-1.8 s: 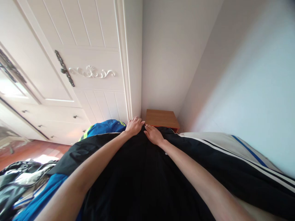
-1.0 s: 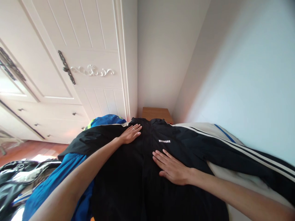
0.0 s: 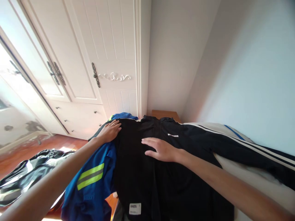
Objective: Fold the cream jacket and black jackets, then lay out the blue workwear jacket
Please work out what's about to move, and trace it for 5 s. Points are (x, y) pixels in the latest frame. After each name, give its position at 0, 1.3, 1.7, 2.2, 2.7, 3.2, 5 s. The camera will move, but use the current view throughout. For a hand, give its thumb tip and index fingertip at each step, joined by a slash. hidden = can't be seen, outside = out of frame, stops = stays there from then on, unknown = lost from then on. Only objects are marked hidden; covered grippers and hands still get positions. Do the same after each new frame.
black track jacket with white sleeve stripes: (156, 162) (157, 151) (155, 152) (157, 157) (157, 157) (157, 157) hidden
left hand: (121, 128)/(122, 124) (118, 120)/(117, 123) (122, 121)/(121, 117) (125, 129)/(125, 123) (126, 128)/(125, 124) (141, 181)/(140, 169) unknown
right hand: (145, 154)/(140, 142) (142, 118)/(143, 118) (140, 119)/(139, 115) (135, 155)/(133, 142) (157, 220)/(143, 201) (178, 183)/(173, 164) (170, 148)/(172, 140)

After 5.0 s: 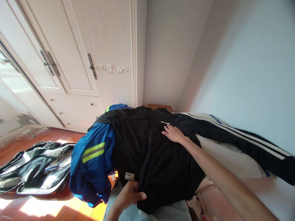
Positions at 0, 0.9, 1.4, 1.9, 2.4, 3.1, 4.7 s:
right hand: (161, 131)/(163, 126) (149, 148)/(145, 150) (153, 130)/(153, 123) (173, 203)/(161, 177) (175, 125)/(173, 118) (196, 114)/(196, 114) (163, 109)/(166, 113)

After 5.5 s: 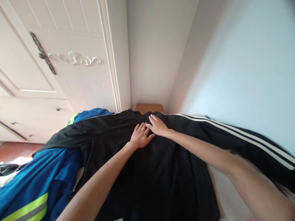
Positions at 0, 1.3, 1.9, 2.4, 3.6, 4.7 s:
black track jacket with white sleeve stripes: (141, 158) (141, 163) (145, 171) (144, 165) (145, 169) hidden
left hand: (153, 135)/(150, 126) (160, 172)/(158, 152) stops
right hand: (147, 125)/(149, 118) (208, 199)/(209, 179) (259, 216)/(248, 206) outside (165, 172)/(163, 152) unknown

